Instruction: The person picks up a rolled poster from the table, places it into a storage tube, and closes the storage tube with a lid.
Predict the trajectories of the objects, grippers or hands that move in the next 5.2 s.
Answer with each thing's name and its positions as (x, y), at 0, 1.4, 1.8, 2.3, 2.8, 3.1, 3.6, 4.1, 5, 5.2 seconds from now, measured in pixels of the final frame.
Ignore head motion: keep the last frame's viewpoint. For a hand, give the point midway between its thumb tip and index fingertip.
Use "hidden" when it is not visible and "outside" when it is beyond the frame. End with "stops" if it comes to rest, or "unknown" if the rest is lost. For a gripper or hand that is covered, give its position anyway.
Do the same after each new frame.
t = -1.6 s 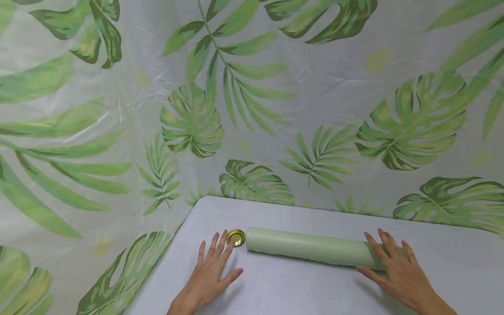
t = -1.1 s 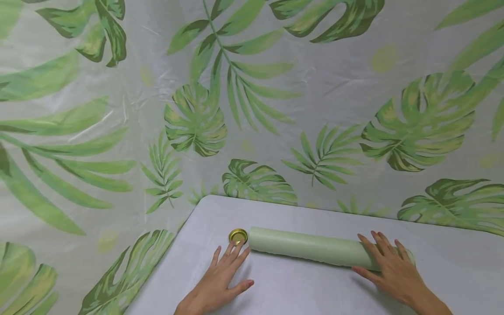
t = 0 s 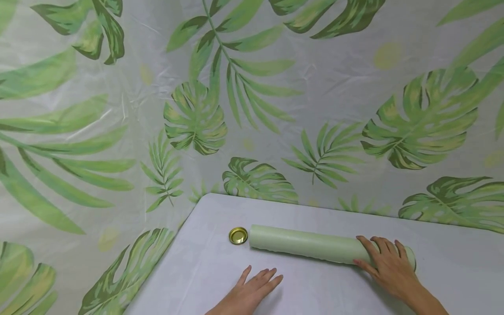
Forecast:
light green storage tube: (331, 246) (331, 246) (331, 246) (332, 246) (360, 237) (385, 241) (401, 249) (404, 257) (396, 260) (394, 259)
rolled white poster: hidden hidden hidden (301, 308) (269, 279) (254, 266) (240, 256) (238, 251) (248, 252) (250, 253)
left hand: (284, 293) outside outside (276, 303) (248, 278) (235, 269) (223, 260) (221, 254) (227, 254) (229, 255)
right hand: (356, 248) (354, 250) (353, 250) (354, 250) (384, 242) (409, 246) (435, 255) (442, 261) (428, 261) (425, 261)

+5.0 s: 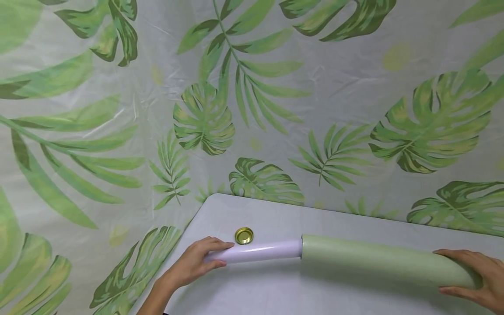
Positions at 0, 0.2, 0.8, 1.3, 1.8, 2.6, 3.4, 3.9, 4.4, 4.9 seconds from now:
light green storage tube: (404, 264) (402, 263) (394, 263) (392, 265) (388, 267) (380, 268) (385, 269) (385, 269) (380, 268) (374, 268)
rolled white poster: (254, 252) (256, 253) (260, 256) (268, 257) (277, 262) (267, 263) (265, 259) stops
left hand: (233, 253) (235, 255) (241, 254) (248, 256) (258, 260) (272, 261) (245, 251) (247, 255) (254, 253) (261, 255)
right hand: (437, 266) (435, 266) (423, 267) (419, 267) (414, 268) (404, 268) (411, 269) (409, 270) (404, 269) (399, 268)

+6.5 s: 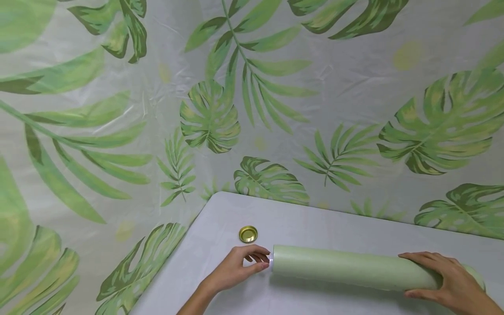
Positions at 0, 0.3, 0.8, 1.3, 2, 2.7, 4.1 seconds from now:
light green storage tube: (377, 270) (375, 270) (375, 270) (377, 271) (378, 273) (381, 271) (367, 265)
round gold lid: (248, 234) (248, 234) (248, 234) (248, 234) (249, 234) (245, 231) (261, 240)
left hand: (273, 258) (276, 260) (272, 256) (251, 233) (258, 233) (252, 229) (266, 234)
right hand: (402, 272) (399, 271) (399, 271) (401, 270) (400, 272) (402, 271) (389, 266)

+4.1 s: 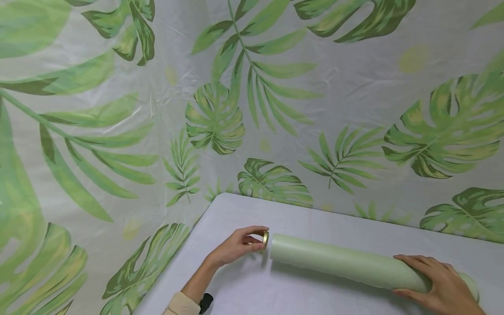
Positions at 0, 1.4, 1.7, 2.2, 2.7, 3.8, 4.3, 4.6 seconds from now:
light green storage tube: (372, 268) (368, 267) (369, 267) (366, 267) (365, 268) (354, 267) (351, 270) (351, 271)
right hand: (394, 270) (387, 268) (389, 267) (385, 269) (384, 270) (375, 270) (373, 272) (371, 273)

